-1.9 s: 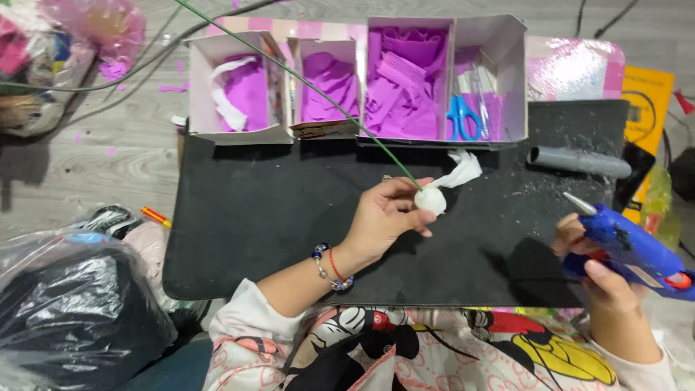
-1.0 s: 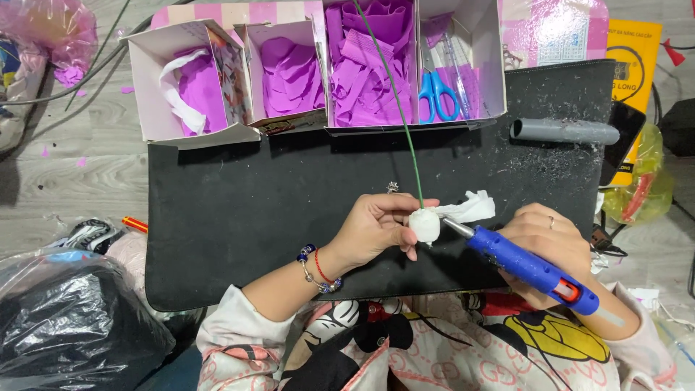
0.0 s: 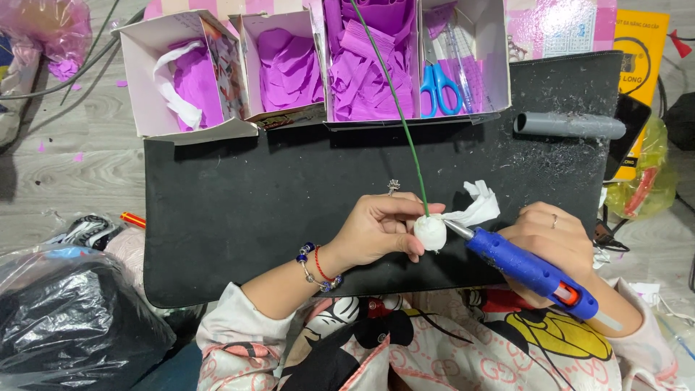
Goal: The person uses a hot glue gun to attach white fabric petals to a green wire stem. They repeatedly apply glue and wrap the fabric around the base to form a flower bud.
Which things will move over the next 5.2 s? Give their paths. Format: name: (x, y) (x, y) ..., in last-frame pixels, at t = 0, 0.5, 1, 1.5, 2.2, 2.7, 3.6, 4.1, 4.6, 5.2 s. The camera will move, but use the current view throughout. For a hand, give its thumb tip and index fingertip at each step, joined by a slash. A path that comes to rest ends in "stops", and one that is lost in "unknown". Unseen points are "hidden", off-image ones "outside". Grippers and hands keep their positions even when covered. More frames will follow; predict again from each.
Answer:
blue hot glue gun: (526, 268) (524, 270) (520, 270) (519, 270) (517, 270) (517, 270) (520, 272) (524, 272) (527, 273) (586, 172)
right hand: (509, 265)/(498, 250) (512, 271)/(506, 255) (510, 292)/(516, 254) (519, 248)/(520, 253) (521, 246)/(521, 252) (521, 244)/(524, 253) (525, 244)/(528, 256) (532, 243)/(532, 257) (533, 247)/(531, 253) (569, 195)/(601, 172)

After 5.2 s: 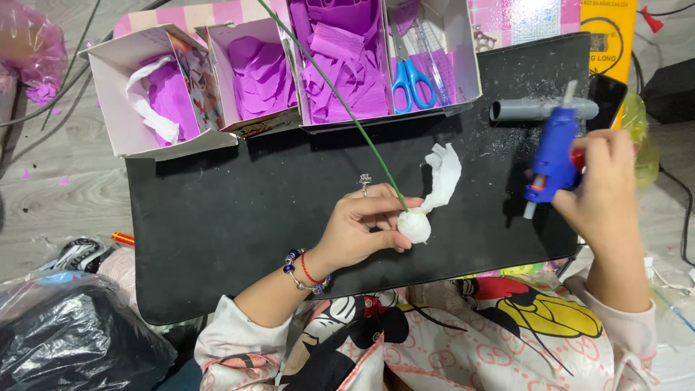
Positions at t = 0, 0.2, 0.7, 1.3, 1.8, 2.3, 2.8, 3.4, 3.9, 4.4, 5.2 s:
blue hot glue gun: (555, 155) (531, 157) (508, 169) stops
white fabric flower bud on green wire stem: (414, 226) (413, 224) (409, 222) (411, 219) (407, 219) (405, 219) (404, 222) (406, 227) (405, 226) (399, 221) (402, 234)
left hand: (409, 245)/(416, 203) (408, 242)/(414, 202) (406, 240)/(412, 199) (408, 235)/(411, 196) (408, 233)/(409, 196) (408, 236)/(404, 197) (407, 238)/(401, 199) (411, 244)/(405, 207) (412, 243)/(403, 205) (407, 237)/(397, 201) (415, 253)/(408, 212)
right hand: (546, 179)/(574, 154) (522, 192)/(555, 159) (456, 207)/(411, 197) (468, 180)/(430, 176) (464, 195)/(433, 183) (463, 205)/(428, 196) (460, 216)/(424, 203) (464, 216)/(432, 202) (457, 225)/(429, 210) (456, 244)/(429, 228) (458, 270)/(437, 258)

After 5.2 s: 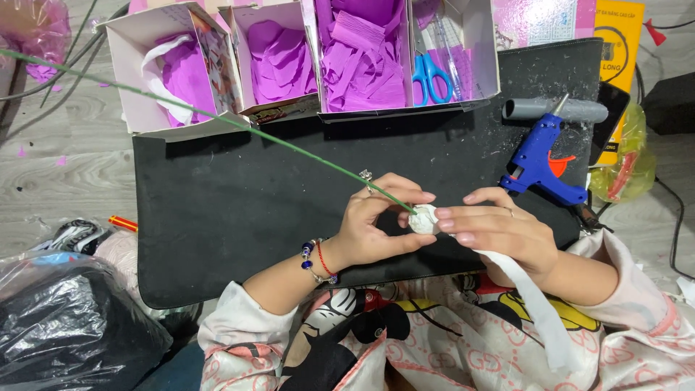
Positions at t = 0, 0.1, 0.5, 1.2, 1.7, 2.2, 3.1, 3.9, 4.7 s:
white fabric flower bud on green wire stem: (424, 219) (426, 220) (425, 225) (426, 229) (424, 228) (427, 230) (429, 228) (430, 228) (402, 198)
left hand: (435, 239)/(430, 198) (435, 237)/(431, 200) (435, 242)/(430, 208) (437, 245)/(436, 212) (435, 245)/(432, 214) (438, 238)/(433, 213) (446, 245)/(435, 213) (445, 241)/(432, 214) (414, 204)/(402, 177)
right hand: (478, 256)/(457, 244) (483, 253)/(462, 241) (474, 263)/(458, 250) (471, 262)/(452, 255) (458, 266)/(443, 268) (465, 271)/(447, 264) (453, 231)/(433, 219) (466, 223)/(444, 221) (450, 251)/(425, 231)

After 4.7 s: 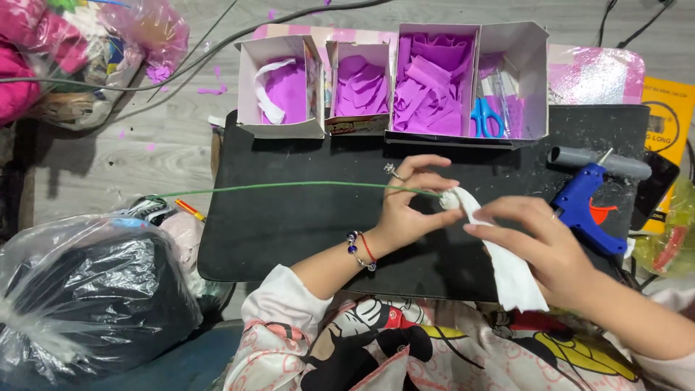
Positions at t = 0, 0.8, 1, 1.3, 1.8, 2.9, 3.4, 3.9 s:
white fabric flower bud on green wire stem: (453, 200) (464, 236) (489, 211) (488, 230) (505, 218) (512, 201) (509, 200) (493, 181)
left hand: (461, 210)/(454, 184) (460, 249)/(468, 223) (482, 230)/(493, 198) (486, 240)/(499, 222) (501, 225)/(511, 199) (491, 223)/(493, 187) (491, 219)/(494, 190) (477, 202)/(477, 169)
right hand: (490, 248)/(469, 228) (515, 167)/(476, 145) (584, 253)/(520, 260) (635, 189)/(578, 119) (493, 240)/(494, 199) (518, 263)/(505, 178) (679, 173)/(600, 126) (504, 215)/(506, 217)

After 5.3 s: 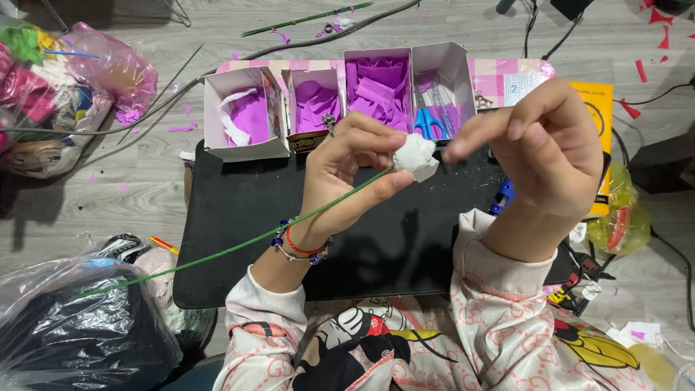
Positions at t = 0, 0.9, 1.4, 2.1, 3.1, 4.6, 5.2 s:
white fabric flower bud on green wire stem: (415, 156) (409, 148) (416, 151) (424, 155) (419, 151) (426, 152) (399, 150)
left hand: (405, 176)/(400, 146) (399, 168)/(393, 139) (402, 164)/(404, 135) (419, 179)/(412, 137) (409, 171)/(401, 141) (414, 176)/(408, 141) (389, 170)/(382, 136)
right hand: (530, 131)/(521, 136) (421, 169)/(428, 170) (421, 164)/(437, 165) (431, 168)/(445, 171) (408, 176)/(447, 160) (430, 171)/(448, 170) (406, 178)/(416, 175)

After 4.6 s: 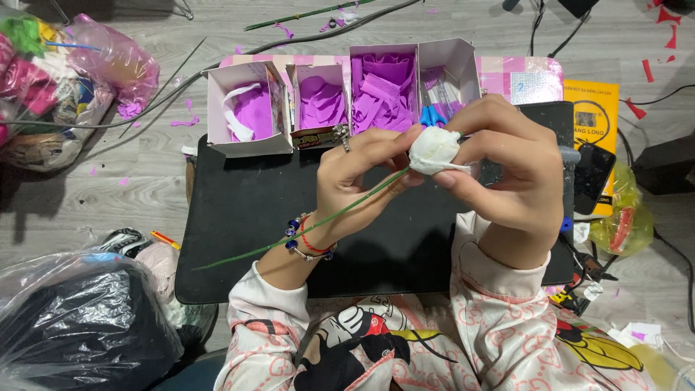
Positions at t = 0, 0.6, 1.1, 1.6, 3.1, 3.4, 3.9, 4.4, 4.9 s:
white fabric flower bud on green wire stem: (433, 151) (406, 148) (399, 152) (401, 158) (400, 152) (400, 155) (410, 164) (409, 166) (407, 157)
left hand: (420, 175)/(415, 139) (396, 169)/(389, 134) (384, 167)/(383, 139) (382, 166)/(387, 146) (387, 173)/(380, 146) (389, 176)/(379, 148) (394, 180)/(393, 152) (393, 186)/(388, 152) (392, 180)/(382, 146)
right hand: (438, 171)/(455, 169) (413, 177)/(423, 174) (403, 178)/(421, 182) (411, 172)/(420, 171) (398, 193)/(418, 155) (402, 155)/(422, 164) (417, 142)/(425, 157) (426, 150)/(421, 144) (417, 229)/(415, 205)

